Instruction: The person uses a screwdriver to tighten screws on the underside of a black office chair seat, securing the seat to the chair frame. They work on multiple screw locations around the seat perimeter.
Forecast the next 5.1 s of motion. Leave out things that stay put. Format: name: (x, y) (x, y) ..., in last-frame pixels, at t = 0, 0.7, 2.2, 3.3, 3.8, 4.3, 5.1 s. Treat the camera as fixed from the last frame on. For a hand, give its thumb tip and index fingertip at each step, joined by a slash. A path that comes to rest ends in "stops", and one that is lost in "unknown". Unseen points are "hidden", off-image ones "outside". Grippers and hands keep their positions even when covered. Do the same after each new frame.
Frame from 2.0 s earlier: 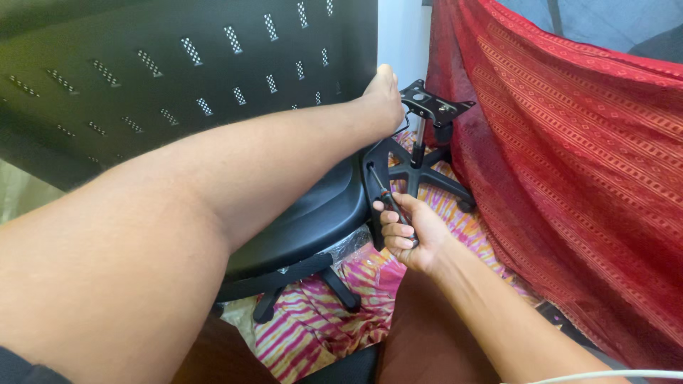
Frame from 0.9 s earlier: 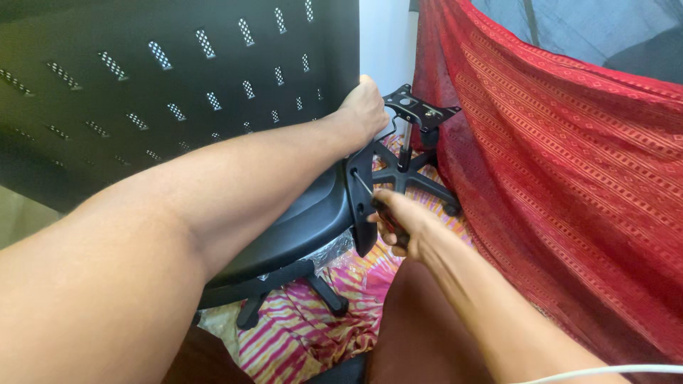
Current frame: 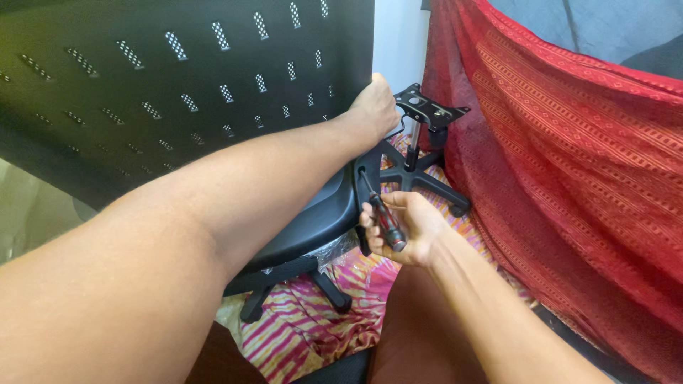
black and red screwdriver: (382, 211) (378, 214) (383, 203) (382, 204) (379, 203) (375, 200) (372, 200)
right hand: (384, 199)/(371, 209) (377, 200)/(371, 216) (381, 191)/(375, 193) (380, 193)/(376, 197) (378, 189)/(366, 200) (367, 199)/(385, 215) (366, 187)/(364, 208)

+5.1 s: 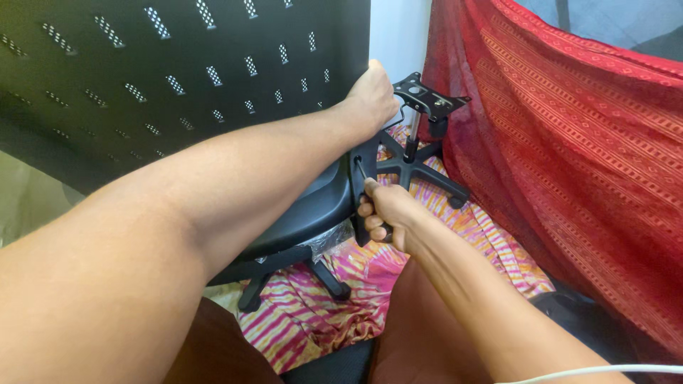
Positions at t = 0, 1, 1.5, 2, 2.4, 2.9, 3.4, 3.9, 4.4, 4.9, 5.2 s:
black and red screwdriver: (370, 192) (370, 200) (373, 211) (371, 206) (377, 187) (374, 196) (370, 192) (360, 181) (370, 190) (367, 193) (365, 184)
right hand: (365, 180)/(363, 200) (371, 180)/(358, 197) (367, 191)/(348, 219) (373, 186)/(365, 207) (364, 184)/(381, 212) (373, 180)/(361, 188) (367, 178)/(356, 189) (357, 178)/(360, 205) (359, 191)/(375, 209) (369, 180)/(350, 186) (364, 177)/(362, 199)

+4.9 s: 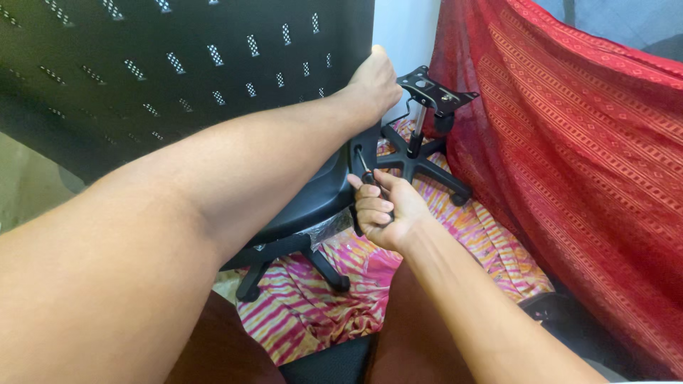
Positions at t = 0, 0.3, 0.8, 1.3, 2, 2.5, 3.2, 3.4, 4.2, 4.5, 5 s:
black and red screwdriver: (372, 183) (370, 175) (385, 186) (390, 224) (372, 231) (375, 231) (374, 226) (374, 226) (372, 199) (377, 222) (364, 203)
left hand: (374, 104)/(372, 99) (376, 102)/(370, 99) (374, 96)/(370, 93) (373, 94)/(368, 94) (361, 101)/(366, 97) (359, 101)/(365, 97) (356, 102)/(363, 98) (353, 105)/(361, 98) (373, 93)/(367, 94) stops
right hand: (375, 170)/(355, 175) (370, 167)/(367, 189) (380, 187)/(385, 195) (386, 214)/(388, 221) (375, 218)/(370, 225) (374, 216)/(365, 219) (377, 212)/(365, 214) (378, 211)/(366, 214) (378, 213)/(386, 217) (377, 206)/(357, 215) (364, 201)/(362, 219)

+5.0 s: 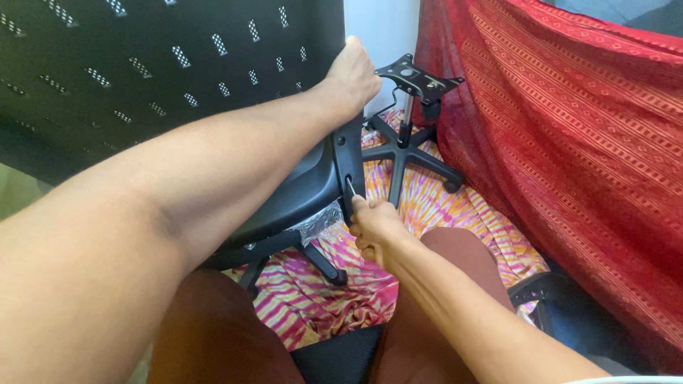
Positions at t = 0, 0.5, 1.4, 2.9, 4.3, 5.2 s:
black and red screwdriver: (355, 199) (370, 218) (373, 219) (379, 227) (368, 228) (374, 227)
right hand: (354, 197)/(354, 216) (368, 201)/(357, 216) (367, 201)/(357, 213) (366, 216)/(376, 239) (364, 207)/(351, 229) (352, 218)/(377, 234)

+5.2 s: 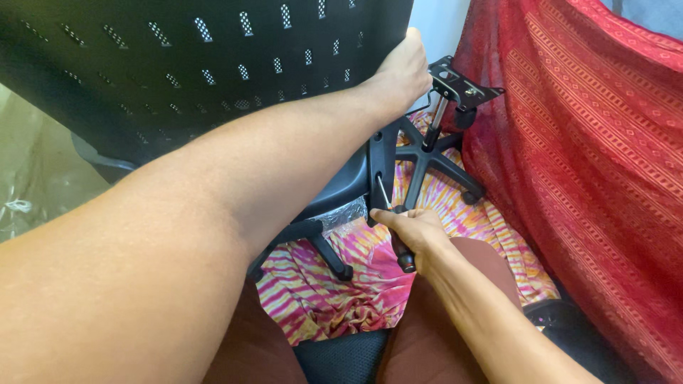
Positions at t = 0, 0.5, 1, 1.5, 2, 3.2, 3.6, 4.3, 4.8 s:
black and red screwdriver: (396, 226) (396, 227) (395, 224) (389, 230) (398, 198) (393, 177) (392, 174) (395, 180) (389, 165)
left hand: (400, 92)/(398, 85) (375, 102)/(386, 91) (397, 96)/(392, 93) (357, 141)/(348, 132) (368, 149)/(356, 134) (371, 144)/(361, 131) stops
right hand: (374, 213)/(398, 233) (390, 205)/(382, 221) (393, 203)/(385, 223) (384, 211)/(373, 230) (399, 199)/(393, 215) (394, 164)/(381, 174) (393, 161)/(380, 171) (398, 168)/(384, 177) (381, 170)/(397, 181)

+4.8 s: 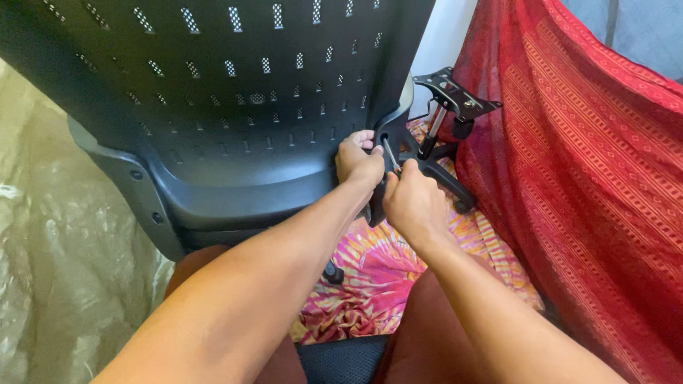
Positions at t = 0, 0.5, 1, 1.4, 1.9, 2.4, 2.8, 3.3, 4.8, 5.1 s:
right hand: (390, 174)/(404, 185) (403, 163)/(392, 167) (388, 158)/(386, 179) (387, 173)/(402, 177) (402, 157)/(393, 173) (397, 173)/(408, 194) (406, 154)/(403, 165) (393, 168)/(404, 183) (407, 164)/(391, 175) (396, 162)/(389, 176)

